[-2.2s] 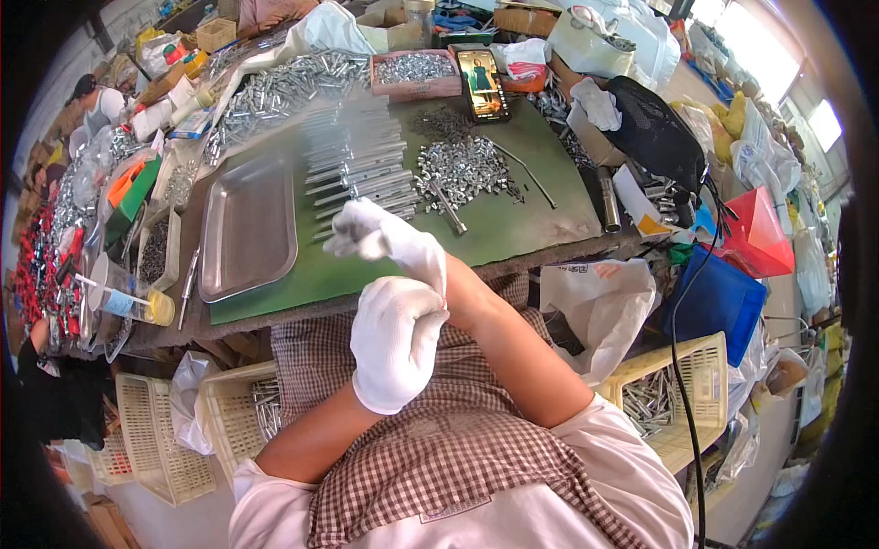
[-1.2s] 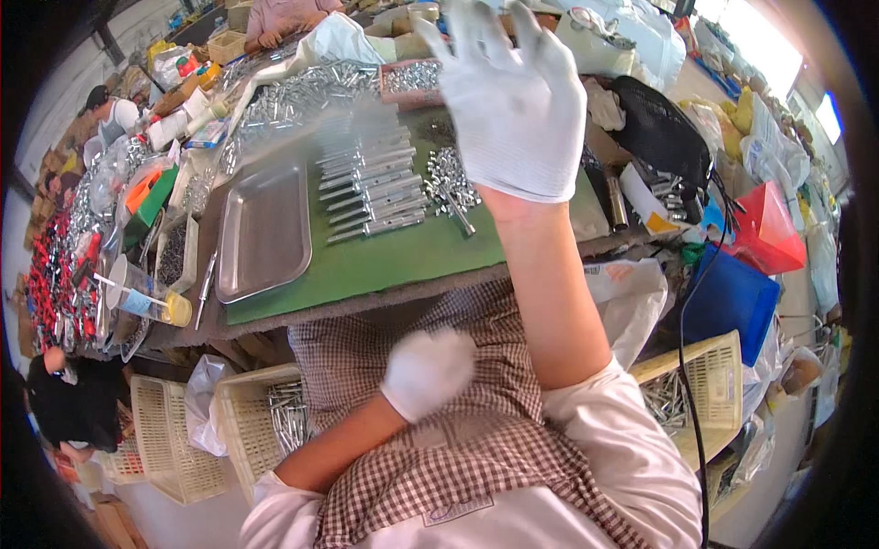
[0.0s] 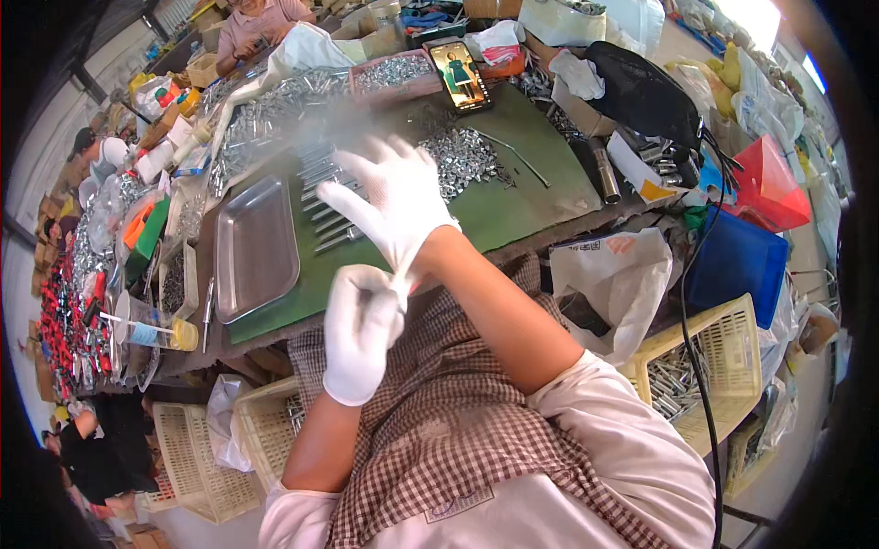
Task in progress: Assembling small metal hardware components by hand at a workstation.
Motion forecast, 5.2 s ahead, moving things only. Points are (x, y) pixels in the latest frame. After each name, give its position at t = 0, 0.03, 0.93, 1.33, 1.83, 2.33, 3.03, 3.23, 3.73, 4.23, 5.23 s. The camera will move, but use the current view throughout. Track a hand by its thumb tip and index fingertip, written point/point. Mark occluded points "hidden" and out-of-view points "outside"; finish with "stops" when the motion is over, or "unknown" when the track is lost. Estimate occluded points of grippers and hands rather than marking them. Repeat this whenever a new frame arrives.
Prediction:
short metal tube tool: hidden hidden hidden (433, 195) (475, 201) (443, 205) (411, 202) (413, 200) (416, 236) hidden hidden
metal rod with sleeve: (347, 224) (347, 224) (347, 224) (373, 203) (370, 191) (391, 202) (383, 227) (382, 226) (378, 224) (386, 223) (336, 231)
gray-white rag with red edge: (578, 74) (578, 74) (578, 74) (578, 74) (578, 74) (578, 74) (578, 74) (578, 74) (578, 74) (578, 74) (408, 256)
left hand: (393, 299)/(382, 291) (396, 300)/(384, 289) (467, 324)/(464, 314) (385, 237)/(374, 220) (373, 232)/(368, 217) (411, 253)/(404, 226) (399, 266)/(404, 250) (399, 265)/(404, 251) (396, 262)/(401, 249) (397, 266)/(402, 249) (348, 257)/(343, 233)
right hand: (320, 205)/(344, 167) (320, 218)/(340, 179) (423, 162)/(380, 183) (445, 215)/(460, 205) (466, 208)/(465, 212) (440, 220)/(425, 222) (424, 213)/(426, 205) (426, 209)/(430, 201) (417, 245)/(417, 235) (447, 208)/(448, 202) (433, 267)/(411, 245)

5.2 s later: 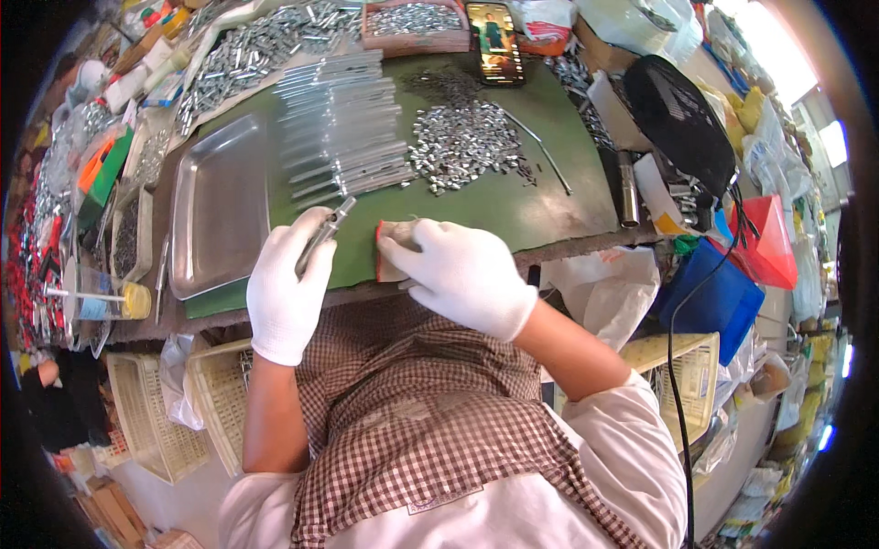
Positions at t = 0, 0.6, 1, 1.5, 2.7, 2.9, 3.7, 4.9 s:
short metal tube tool: hidden hidden (628, 85) (398, 207) (473, 245) (489, 234) (471, 245) (500, 226)
metal rod with sleeve: (321, 235) (393, 253) (409, 250) (410, 252) (445, 251) (455, 246) (447, 249) (411, 266)
gray-white rag with red edge: (397, 250) (622, 190) (612, 78) (621, 89) stops
left hand: (326, 245)/(323, 214) (380, 268)/(385, 244) (394, 263)/(402, 247) (397, 264)/(403, 248) (437, 262)/(442, 246) (437, 261)/(445, 241) (437, 266)/(437, 256) (444, 263)/(440, 245)
right hand: (426, 269)/(404, 240) (631, 205)/(634, 183) (609, 84)/(616, 69) (414, 201)/(412, 194) (466, 255)/(463, 234) (479, 243)/(478, 222) (464, 253)/(460, 232) (517, 187)/(490, 239)

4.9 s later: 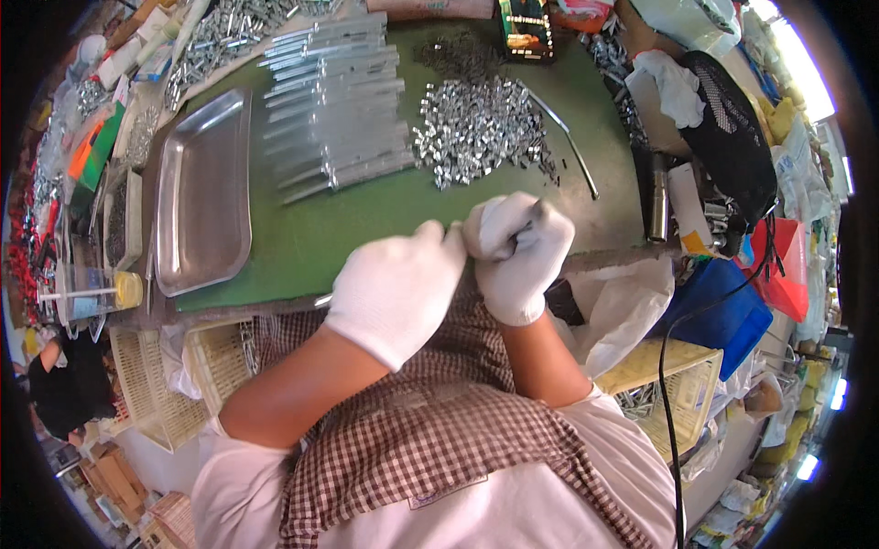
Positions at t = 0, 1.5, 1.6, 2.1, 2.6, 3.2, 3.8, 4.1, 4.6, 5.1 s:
short metal tube tool: (519, 235) (504, 210) (501, 211) (491, 205) (490, 203) (491, 204) (488, 201) (504, 215) (514, 228) (490, 236)
metal rod with sleeve: (352, 177) (352, 177) (352, 177) (352, 177) (352, 177) (352, 177) (352, 177) (399, 201) (384, 231) (424, 249)
left hand: (451, 263)/(448, 241) (403, 155)/(369, 95) (402, 156)/(368, 96) (363, 48)/(363, 26) (343, 61)/(340, 51) (379, 77)/(385, 56) (387, 87)/(397, 61) (385, 218)/(385, 201) (388, 244)/(383, 220) (414, 272)/(424, 224)
right hand: (544, 192)/(505, 247) (498, 185)/(461, 181) (495, 187)/(460, 181) (474, 190)/(447, 182) (466, 193)/(442, 187) (470, 193)/(443, 187) (470, 191)/(445, 185) (515, 181)/(483, 161) (503, 227)/(475, 209) (469, 238)/(454, 238)

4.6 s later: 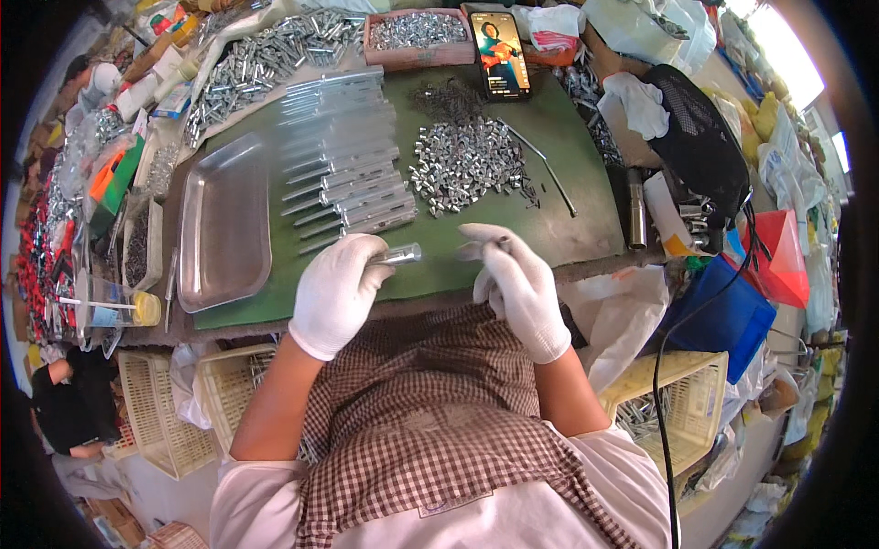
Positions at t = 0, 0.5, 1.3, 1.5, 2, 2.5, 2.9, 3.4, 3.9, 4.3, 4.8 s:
short metal tube tool: (501, 247) (481, 256) (498, 258) (499, 258) (493, 265) (481, 267) (494, 234) (423, 186) (431, 184) (428, 196) (482, 179)
metal rod with sleeve: (389, 257) (422, 271) (428, 272) (429, 271) (421, 274) (414, 278) (411, 271) (401, 266) (400, 264) (402, 266) (410, 263)
left hand: (392, 267)/(387, 245) (415, 290)/(422, 247) (413, 286)/(432, 258) (413, 284)/(431, 258) (411, 287)/(425, 260) (406, 292)/(418, 260) (395, 289)/(409, 265) (382, 283)/(392, 266) (382, 280)/(392, 265) (384, 284)/(393, 266) (394, 279)/(403, 263)
right hand: (491, 246)/(467, 233) (462, 258)/(450, 260) (468, 270)/(465, 257) (468, 269)/(465, 257) (465, 269)/(461, 257) (452, 277)/(446, 257) (471, 237)/(467, 225) (425, 206)/(428, 183) (431, 190)/(434, 181) (428, 207)/(428, 193) (470, 186)/(470, 175)

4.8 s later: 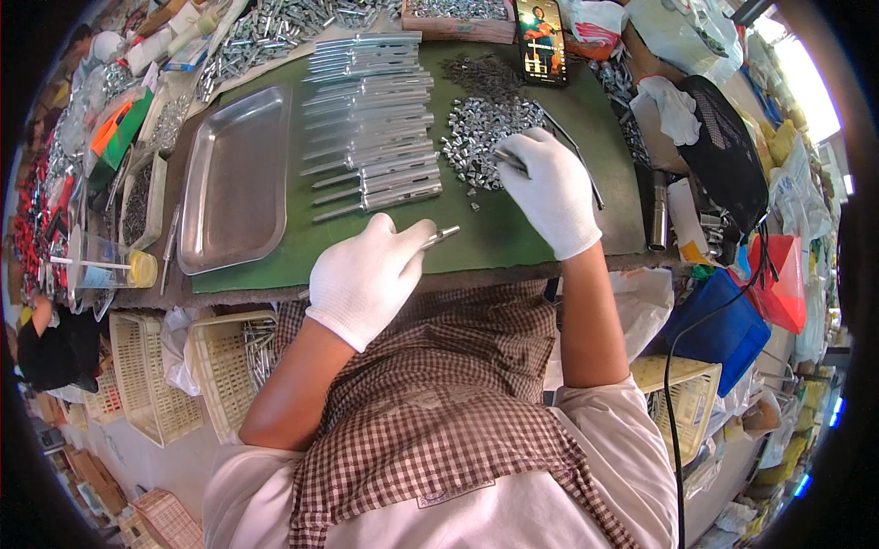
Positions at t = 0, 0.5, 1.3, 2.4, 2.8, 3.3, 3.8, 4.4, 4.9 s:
short metal tube tool: (512, 161) (499, 207) (521, 194) (501, 252) (501, 245) (540, 200) (524, 242) (532, 204) (526, 227)
metal rod with sleeve: (434, 239) (459, 236) (473, 255) (470, 250) (468, 250) (472, 245) (434, 253) (255, 362) hidden
metal rod with sleeve: (380, 203) (380, 203) (380, 203) (380, 203) (380, 203) (380, 203) (380, 203) (380, 203) (422, 197)
left hand: (414, 254)/(424, 239) (440, 251)/(449, 234) (452, 266)/(460, 252) (453, 261)/(463, 243) (454, 264)/(468, 239) (458, 261)/(470, 239) (462, 258)/(460, 246) (260, 361)/(249, 338) (413, 210)/(412, 193)
right hand: (500, 166)/(501, 155) (489, 210)/(490, 200) (505, 196)/(515, 192) (489, 253)/(492, 245) (487, 250)/(496, 239) (563, 172)/(532, 216) (537, 202)/(511, 248) (535, 192)/(517, 190) (519, 208)/(487, 200)

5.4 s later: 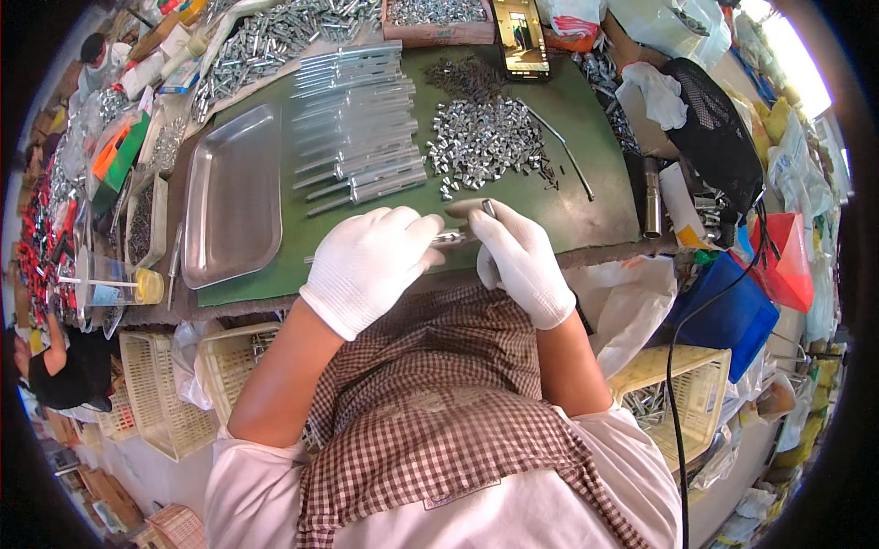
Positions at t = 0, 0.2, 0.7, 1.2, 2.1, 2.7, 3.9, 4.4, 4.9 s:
short metal tube tool: (490, 214) (490, 223) (520, 207) (488, 138) (492, 244) (514, 208) (486, 247) (523, 200) (528, 208)
metal rod with sleeve: (442, 239) (437, 245) (453, 246) (464, 243) (459, 245) (465, 247) (458, 249) (461, 247) (425, 251)
left hand: (427, 260)/(428, 229) (423, 260)/(431, 229) (430, 259)/(442, 241) (444, 256)/(451, 242) (447, 257)/(448, 247) (447, 260)/(451, 245) (445, 265)/(456, 241) (442, 263)/(454, 242) (451, 253)/(446, 240)
right hand: (474, 216)/(455, 215) (472, 227)/(466, 237) (502, 208)/(505, 212) (493, 145)/(493, 137) (483, 242)/(485, 233) (514, 207)/(513, 197) (478, 250)/(475, 233) (544, 172)/(513, 212) (556, 180)/(523, 227)

